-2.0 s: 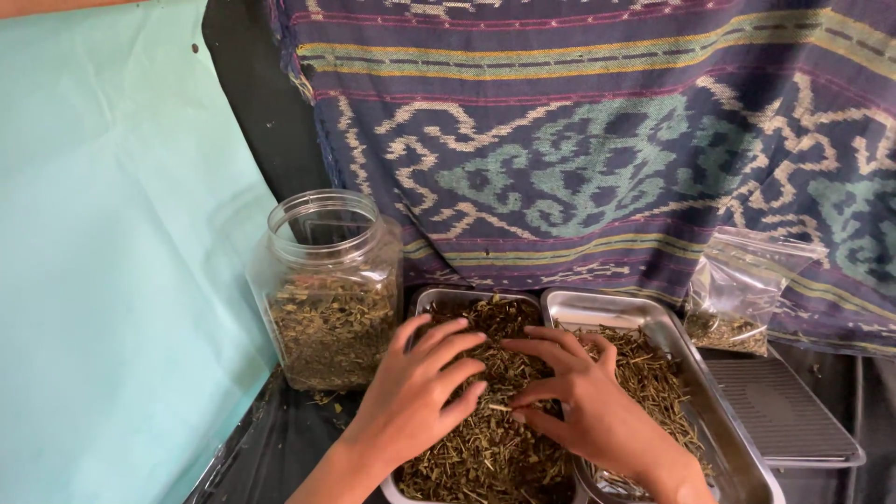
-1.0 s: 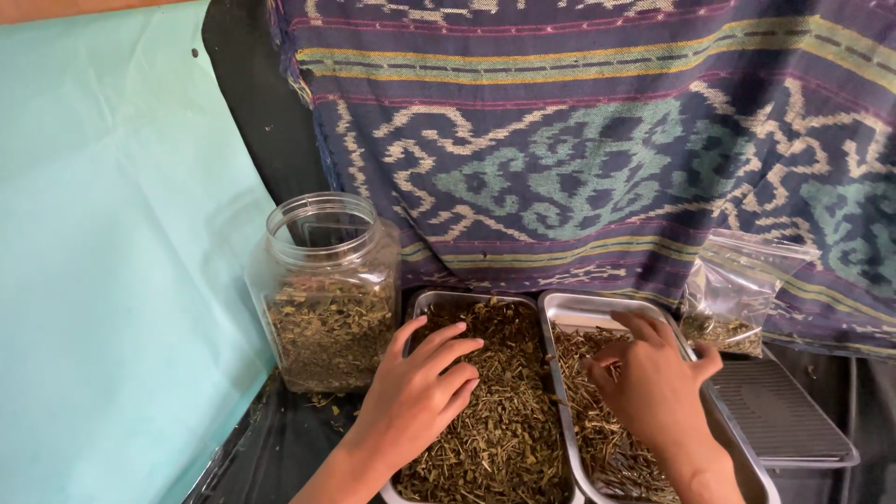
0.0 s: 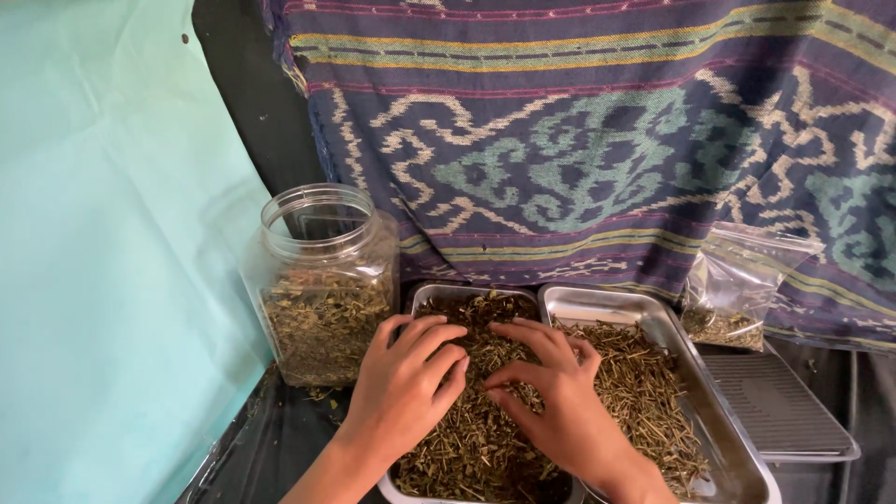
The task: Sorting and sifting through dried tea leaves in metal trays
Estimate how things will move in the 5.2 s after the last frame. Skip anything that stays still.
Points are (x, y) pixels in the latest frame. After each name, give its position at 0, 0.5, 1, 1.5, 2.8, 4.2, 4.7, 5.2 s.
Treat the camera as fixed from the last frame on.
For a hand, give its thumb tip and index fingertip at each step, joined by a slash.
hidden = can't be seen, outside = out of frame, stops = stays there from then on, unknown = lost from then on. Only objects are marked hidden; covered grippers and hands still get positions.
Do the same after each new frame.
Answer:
left hand: (465, 361)/(464, 356) (462, 358)/(459, 353) (475, 373)/(482, 359) (336, 212)/(332, 202) (489, 385)/(486, 326) (463, 372)/(460, 366) (468, 375)/(474, 364) (476, 382)/(480, 364)
right hand: (491, 396)/(487, 392) (472, 401)/(472, 398) (500, 371)/(495, 371) (500, 374)/(491, 358) (520, 365)/(512, 347) (526, 381)/(518, 375) (505, 389)/(504, 386) (500, 392)/(499, 382)

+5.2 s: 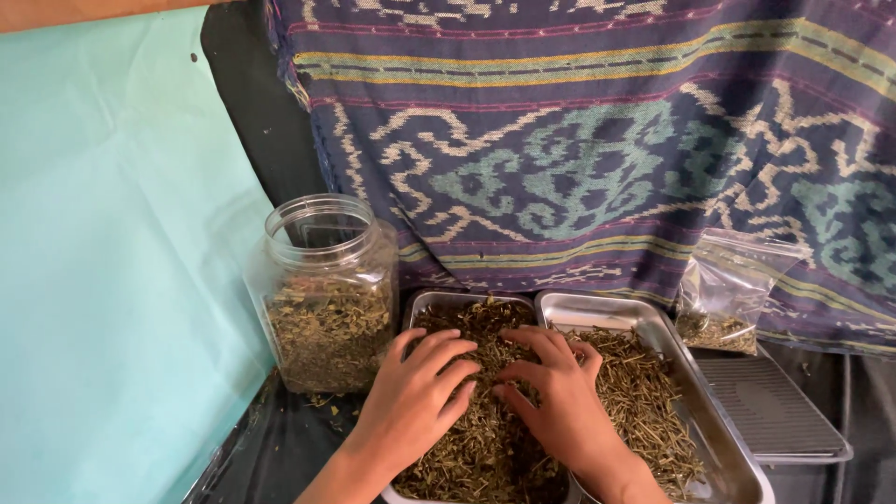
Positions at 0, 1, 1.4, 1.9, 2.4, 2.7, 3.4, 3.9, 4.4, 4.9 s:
left hand: (474, 384)/(478, 367) (479, 386)/(482, 380) (480, 386)/(481, 379) (469, 379)/(472, 376) (469, 381)/(472, 377) (499, 406)/(505, 365) (425, 275)/(419, 262) (359, 207)/(357, 207) (426, 403)/(432, 394) (453, 398)/(445, 394)
right hand: (498, 395)/(497, 385) (512, 382)/(508, 378) (513, 378)/(514, 379) (497, 425)/(500, 405) (518, 395)/(519, 400) (514, 384)/(514, 390) (506, 385)/(496, 381) (495, 474)/(499, 457) (493, 437)/(500, 430) (496, 400)/(493, 399)

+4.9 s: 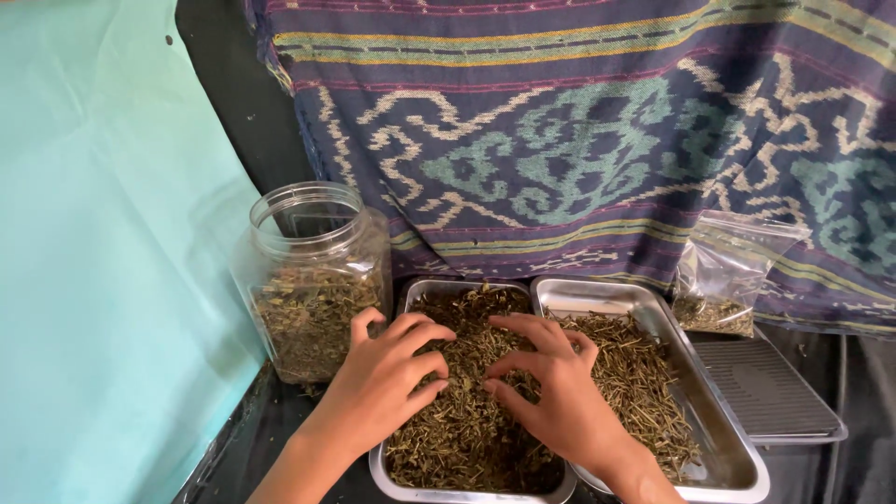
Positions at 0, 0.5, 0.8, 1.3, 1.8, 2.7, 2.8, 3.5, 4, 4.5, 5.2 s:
small dried tea leaf: hidden (485, 375) (486, 383) (487, 355) hidden hidden hidden hidden hidden hidden hidden
small green dried tea leaf: hidden hidden hidden hidden hidden hidden hidden hidden (478, 371) (338, 176) hidden
left hand: (445, 385)/(437, 381) (479, 382)/(471, 375) (484, 382)/(488, 352) (470, 352)/(475, 335) (325, 202)/(325, 215) (468, 368)/(478, 352) (474, 372)/(480, 353) (458, 360)/(463, 351) (470, 374)/(471, 367) (318, 172)/(321, 193) (449, 343)/(454, 335)
right hand: (488, 386)/(485, 385) (493, 378)/(486, 375) (490, 383)/(485, 378) (499, 359)/(483, 355) (498, 361)/(489, 348) (490, 381)/(485, 372) (492, 376)/(486, 371) (470, 397)/(468, 379) (482, 375)/(483, 366) (496, 370)/(489, 364) (484, 397)/(489, 395)

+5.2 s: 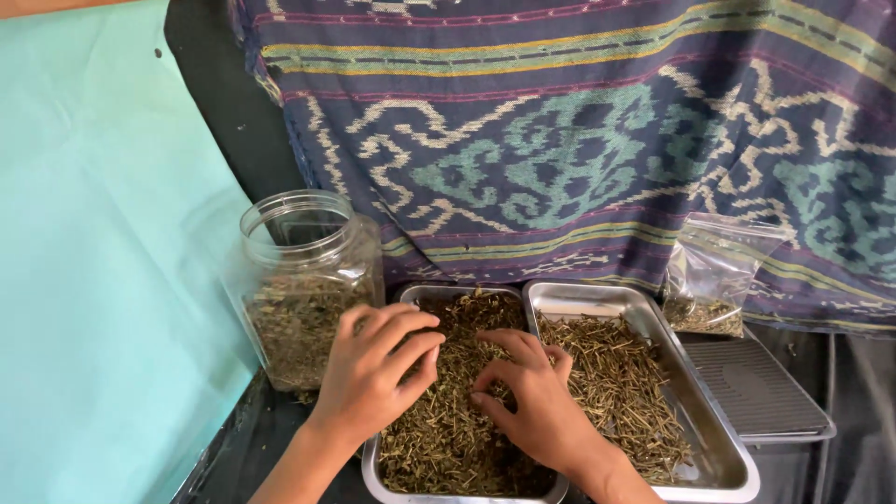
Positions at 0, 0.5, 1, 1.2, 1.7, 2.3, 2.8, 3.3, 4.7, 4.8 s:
thin dried tea stem: hidden (479, 382) (471, 376) (492, 365) hidden hidden hidden hidden hidden hidden
left hand: (436, 347)/(441, 340) (471, 386)/(473, 376) (461, 378)/(462, 372) (454, 376)/(462, 366) (436, 354)/(439, 349) (430, 349)/(434, 339) (439, 359)/(444, 351) (436, 356)/(440, 347) (439, 362)/(442, 357) (441, 363)/(445, 356)
right hand: (474, 400)/(479, 399) (483, 383)/(479, 384) (478, 382)/(476, 376) (493, 372)/(493, 372) (567, 345)/(576, 352) (474, 408)/(448, 388) (466, 389)/(462, 373) (452, 408)/(459, 404) (459, 390)/(459, 379) (462, 390)/(459, 384)

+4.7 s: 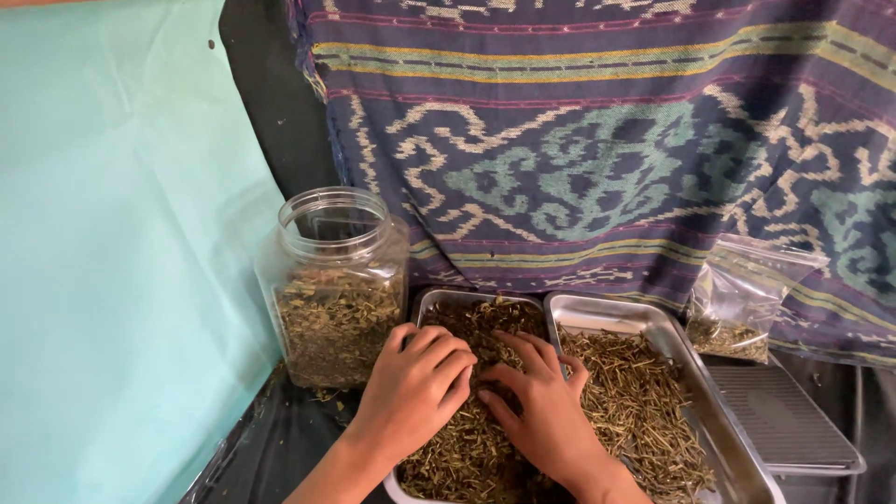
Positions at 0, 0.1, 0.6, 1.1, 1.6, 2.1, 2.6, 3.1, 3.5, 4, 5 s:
left hand: (470, 367)/(473, 362) (472, 368)/(475, 361) (488, 389)/(499, 374) (477, 381)/(481, 372) (492, 388)/(487, 381) (473, 376)/(473, 375) (478, 378)/(478, 373) (482, 381)/(485, 374) (476, 373)/(478, 367) stops
right hand: (485, 397)/(484, 386) (488, 398)/(485, 391) (501, 388)/(496, 382) (505, 389)/(500, 370) (505, 388)/(505, 387) (563, 366)/(562, 359) (511, 406)/(530, 409) (534, 389)/(530, 387) (596, 377)/(623, 390) (547, 411)/(568, 414) (521, 397)/(525, 387)

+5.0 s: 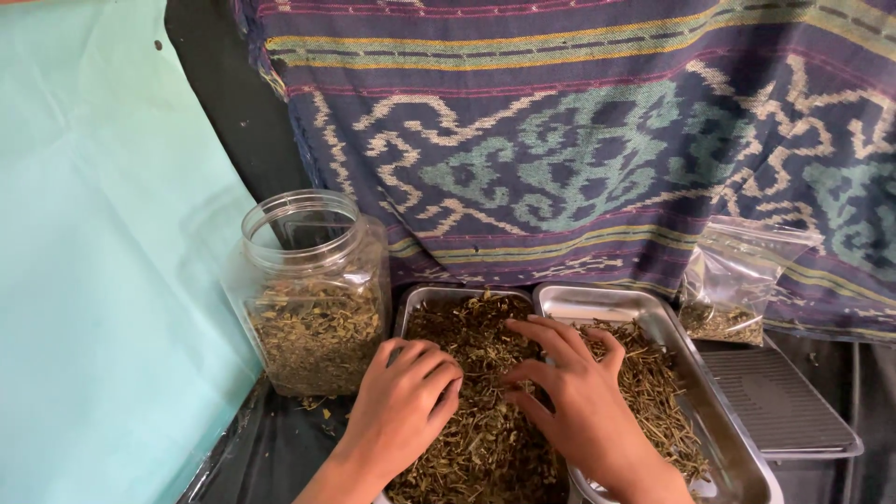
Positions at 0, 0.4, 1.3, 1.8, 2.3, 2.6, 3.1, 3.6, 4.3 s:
left hand: (461, 380)/(459, 377) (462, 381)/(460, 377) (474, 393)/(477, 385) (465, 385)/(466, 377) (464, 388)/(465, 379) (464, 387)/(465, 380) (487, 407)/(489, 386) (489, 409)/(491, 398) (360, 253)/(360, 265)
right hand: (504, 400)/(508, 389) (480, 444)/(493, 414) (494, 408)/(493, 384) (542, 357)/(545, 347) (514, 416)/(517, 406) (500, 433)/(503, 408) (500, 412)/(506, 411) (496, 412)/(496, 405) (510, 384)/(511, 377)

